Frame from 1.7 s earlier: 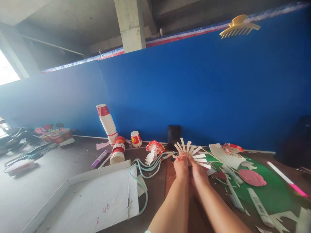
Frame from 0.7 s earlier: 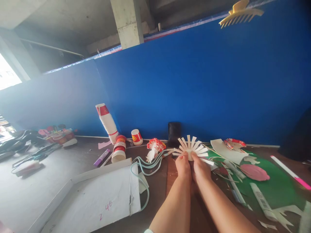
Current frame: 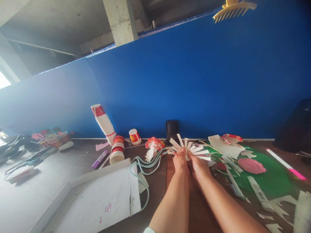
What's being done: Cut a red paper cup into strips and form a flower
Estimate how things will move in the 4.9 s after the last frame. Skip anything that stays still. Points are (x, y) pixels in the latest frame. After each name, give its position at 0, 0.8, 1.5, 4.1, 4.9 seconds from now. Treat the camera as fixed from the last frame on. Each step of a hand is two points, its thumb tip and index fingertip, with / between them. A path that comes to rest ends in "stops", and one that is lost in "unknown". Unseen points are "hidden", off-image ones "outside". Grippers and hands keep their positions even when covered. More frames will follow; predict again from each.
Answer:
black-handled scissors: hidden hidden hidden (216, 187) (192, 161)
left hand: (185, 147)/(186, 147) (182, 147)/(186, 148) (184, 147)/(186, 148) (182, 148)/(183, 151) (182, 151)/(181, 153)

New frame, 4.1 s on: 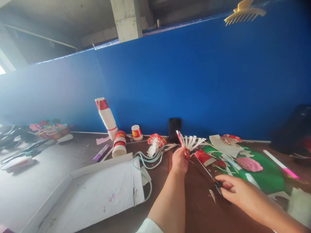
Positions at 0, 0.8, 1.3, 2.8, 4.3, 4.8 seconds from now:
black-handled scissors: (215, 182) (194, 157) (197, 160) (201, 166) stops
left hand: (185, 144)/(184, 148) (185, 147)/(183, 149) (187, 149)/(185, 152) (188, 151)/(185, 152) (182, 148)/(181, 149) (184, 149)/(182, 151)
right hand: (220, 185)/(214, 178) (199, 165)/(196, 156) (204, 167)/(199, 157) (205, 171)/(202, 165) (206, 171)/(202, 162) (209, 170)/(204, 162)

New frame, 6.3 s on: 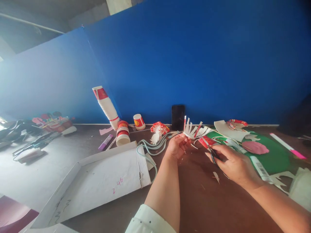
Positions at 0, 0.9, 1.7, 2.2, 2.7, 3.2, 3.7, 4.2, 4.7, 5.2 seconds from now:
paper cup cut into fanned strips: (190, 132) (191, 129) (189, 131) (187, 130) (186, 132) (188, 133) (185, 134) (184, 133) (187, 133) (184, 134)
black-handled scissors: (210, 151) (205, 166) (198, 163) stops
right hand: (210, 154)/(210, 148) (216, 170)/(206, 164) (191, 135)/(193, 135) (192, 135)/(193, 133) (191, 136)/(191, 136) (192, 137)/(191, 134) (192, 137)/(191, 138) (192, 136)/(192, 136) (190, 138)/(192, 138) (191, 139)/(192, 140)

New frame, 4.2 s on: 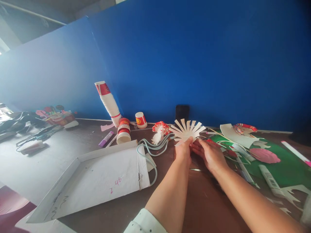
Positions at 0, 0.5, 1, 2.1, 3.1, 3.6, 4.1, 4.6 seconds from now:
paper cup cut into fanned strips: (188, 135) (191, 136) (188, 136) (190, 134) (194, 134) (189, 135) (193, 133) (197, 134)
left hand: (193, 137)/(191, 135) (195, 138)/(194, 137) (194, 138)/(192, 139) (194, 137)/(192, 138) (197, 137)/(195, 141) (193, 138)/(189, 142) (193, 137)/(190, 140) (196, 137)/(194, 139)
right hand: (196, 139)/(196, 139) (194, 141)/(195, 141) (195, 142)/(195, 143) (196, 140)/(198, 141) (195, 142)/(200, 144) (191, 144)/(194, 147) (196, 141)/(196, 142) (196, 141)/(198, 143)

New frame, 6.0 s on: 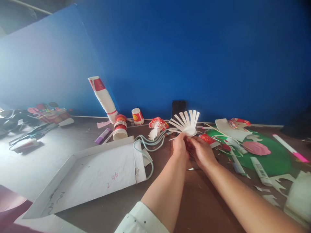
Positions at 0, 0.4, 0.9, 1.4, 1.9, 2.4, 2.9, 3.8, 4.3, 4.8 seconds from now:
right hand: (187, 137)/(189, 138) (189, 136)/(190, 137) (191, 136)/(193, 138) (190, 137)/(192, 139) (188, 137)/(189, 140) (188, 137)/(188, 139) (190, 136)/(189, 136) (187, 138)/(188, 139) (187, 138)/(188, 140) (193, 133)/(194, 136)

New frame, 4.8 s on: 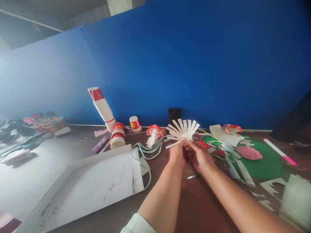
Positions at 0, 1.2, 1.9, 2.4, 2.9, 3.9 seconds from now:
paper cup cut into fanned strips: (185, 135) (180, 136) (181, 136) (180, 133) (180, 134) (171, 132)
black-handled scissors: (196, 176) (196, 176) (196, 176) (197, 174) (198, 174) (174, 151)
right hand: (188, 140)/(189, 143) (188, 142)/(188, 142) (189, 141)/(190, 143) (219, 179)/(207, 170) (221, 175)/(205, 168) (176, 156)/(178, 158)

